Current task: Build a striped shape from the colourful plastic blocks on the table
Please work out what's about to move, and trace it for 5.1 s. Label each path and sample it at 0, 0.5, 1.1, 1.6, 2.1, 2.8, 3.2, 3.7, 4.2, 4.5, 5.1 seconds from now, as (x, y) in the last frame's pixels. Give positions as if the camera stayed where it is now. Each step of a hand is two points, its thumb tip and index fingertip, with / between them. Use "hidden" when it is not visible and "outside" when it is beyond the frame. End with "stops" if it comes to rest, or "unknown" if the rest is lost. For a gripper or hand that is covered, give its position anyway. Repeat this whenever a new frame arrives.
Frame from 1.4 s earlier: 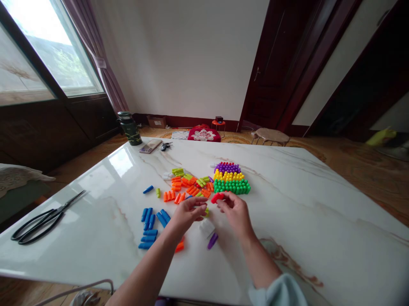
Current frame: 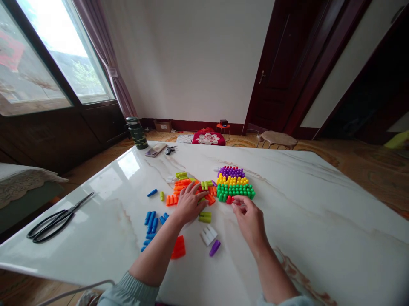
red plastic block: hidden hidden (204, 205) (200, 202) (204, 205) (210, 208) (224, 205) (250, 203) (247, 201) stops
left hand: (207, 200)/(209, 194) (203, 203)/(204, 196) (204, 209)/(201, 207) (210, 204)/(207, 206) unknown
right hand: (234, 204)/(234, 200) (228, 207)/(225, 203) (210, 212)/(210, 200) (209, 211)/(206, 213) (207, 215)/(207, 203) (210, 211)/(213, 206) (223, 206)/(225, 202) (248, 205)/(250, 202) (247, 205)/(247, 200) (249, 204)/(249, 199) (200, 223)/(200, 241)

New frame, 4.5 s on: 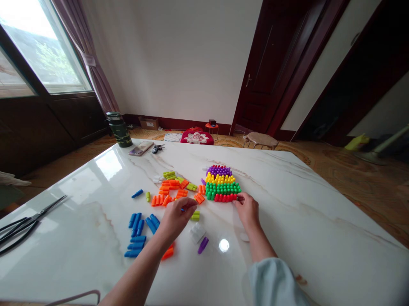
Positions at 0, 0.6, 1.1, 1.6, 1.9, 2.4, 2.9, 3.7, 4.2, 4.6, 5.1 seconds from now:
green plastic block: (211, 196) (211, 196) (211, 196) (211, 196) (211, 196) (211, 196) (211, 196) (211, 196) (210, 194) (209, 199) (241, 198)
left hand: (196, 207)/(198, 207) (208, 210)/(213, 213) (211, 211)/(216, 217) (210, 211)/(214, 218) (211, 210)/(214, 218) (211, 211)/(215, 218) (211, 211)/(214, 218) (210, 210)/(211, 219) (200, 202)/(200, 206) (198, 204)/(199, 207) (202, 205)/(201, 208)
right hand: (236, 201)/(236, 196) (188, 222)/(188, 239) (194, 224)/(191, 235) (193, 225)/(192, 234) (193, 224)/(191, 234) (193, 224)/(192, 232) (193, 224)/(192, 233) (193, 222)/(189, 229) (212, 198)/(213, 191) (212, 200)/(211, 199) (251, 197)/(245, 194)

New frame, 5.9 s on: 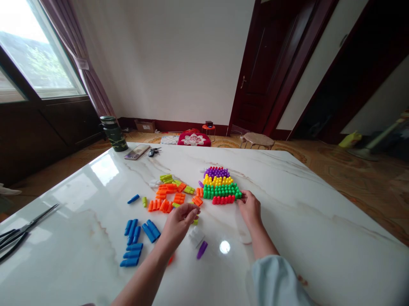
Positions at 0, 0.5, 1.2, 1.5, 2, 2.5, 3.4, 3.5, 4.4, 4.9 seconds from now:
blue plastic block: (175, 215) (175, 215) (175, 215) (175, 215) (175, 214) (172, 212) (168, 208) (168, 207) (175, 221) (174, 219)
white plastic block: (196, 237) (196, 237) (196, 237) (196, 237) (192, 237) (186, 230) (185, 219) (186, 219) (185, 215) (183, 214)
purple plastic block: (202, 250) (202, 250) (202, 250) (202, 250) (197, 247) (190, 236) (192, 225) (192, 225) (191, 220) (185, 224)
left hand: (199, 210)/(199, 212) (199, 210)/(199, 212) (199, 210)/(199, 212) (171, 198)/(172, 197) (177, 216)/(181, 202) (178, 221)/(189, 209) (167, 199)/(172, 197) (167, 198)/(171, 196) (189, 210)/(186, 213) (188, 208)/(184, 211)
right hand: (239, 200)/(239, 193) (242, 200)/(242, 187) (242, 184)/(240, 180) (255, 187)/(245, 185) (194, 251)/(193, 222) (193, 238)/(188, 225) (192, 228)/(189, 212) (192, 227)/(190, 210) (190, 223)/(190, 207) (193, 221)/(190, 205)

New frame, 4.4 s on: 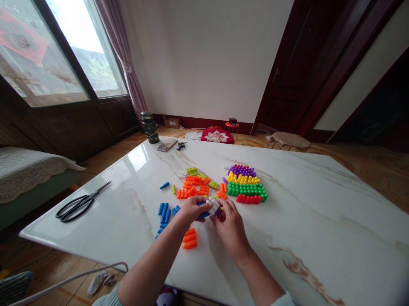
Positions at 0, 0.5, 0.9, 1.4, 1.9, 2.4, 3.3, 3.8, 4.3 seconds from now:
blue plastic block: (203, 211) (201, 208) (197, 204) (202, 207) (202, 208) (192, 199) (192, 210) stops
white plastic block: (213, 207) (211, 205) (207, 204) (214, 211) (214, 213) (211, 221) stops
purple plastic block: (217, 212) (211, 215) hidden hidden hidden (204, 209) stops
lime green plastic block: (215, 200) (215, 200) (215, 200) (215, 200) (215, 200) (215, 200) (217, 201) (216, 199) (210, 192)
left hand: (217, 202)/(212, 205) (215, 201)/(209, 203) (214, 200)/(207, 202) (217, 213)/(212, 210) (216, 212)/(213, 210) (202, 201)/(203, 197) (216, 206)/(220, 196) (210, 202)/(217, 195) (209, 190)/(210, 185)
right hand: (215, 215)/(216, 200) (217, 214)/(215, 199) (217, 212)/(215, 199) (215, 214)/(213, 205) (214, 215)/(213, 210) (215, 220)/(212, 216) (226, 211)/(222, 210) (228, 212)/(224, 209) (228, 216)/(216, 200)

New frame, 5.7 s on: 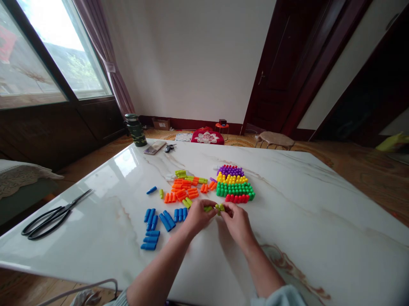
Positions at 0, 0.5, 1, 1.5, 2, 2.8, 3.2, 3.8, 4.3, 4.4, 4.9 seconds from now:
lime green plastic block: (220, 208) (223, 203) (222, 202) (220, 199) hidden hidden hidden hidden hidden hidden hidden
lime green plastic block: (208, 209) (208, 209) (204, 207) (204, 207) (210, 206) (217, 201) (218, 199) (224, 196) (218, 198) stops
left hand: (217, 210)/(219, 207) (214, 211)/(217, 205) (212, 208)/(214, 205) (211, 208)/(213, 204) (205, 189)/(213, 196) (218, 203)/(224, 205) (218, 200)/(224, 209) (221, 200)/(223, 195) (223, 204)/(221, 200) (222, 205)/(218, 201) (223, 209)/(217, 203)
right hand: (222, 210)/(220, 206) (228, 206)/(225, 201) (223, 213)/(220, 206) (220, 212)/(218, 204) (216, 211)/(209, 203) (219, 204)/(216, 197) (219, 203)/(216, 194) (224, 195)/(228, 190) (219, 201)/(220, 195) (219, 201)/(220, 197) (220, 202)/(222, 198)

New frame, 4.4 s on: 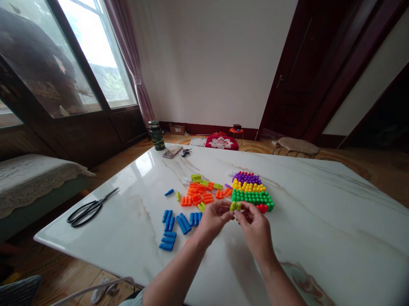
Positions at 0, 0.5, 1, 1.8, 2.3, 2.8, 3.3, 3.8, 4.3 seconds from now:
left hand: (240, 214)/(235, 209) (240, 217)/(233, 210) (241, 218)/(233, 211) (239, 217)/(233, 211) (240, 217)/(233, 211) (240, 214)/(233, 208) (235, 203)/(235, 205) (239, 209)/(236, 211) (238, 208)/(236, 211)
right hand: (236, 209)/(237, 205) (237, 210)/(238, 206) (237, 211)/(238, 208) (237, 212)/(238, 208) (237, 212)/(238, 208) (237, 209)/(238, 203) (242, 207)/(249, 196) (236, 212)/(239, 208) (235, 212)/(237, 205)

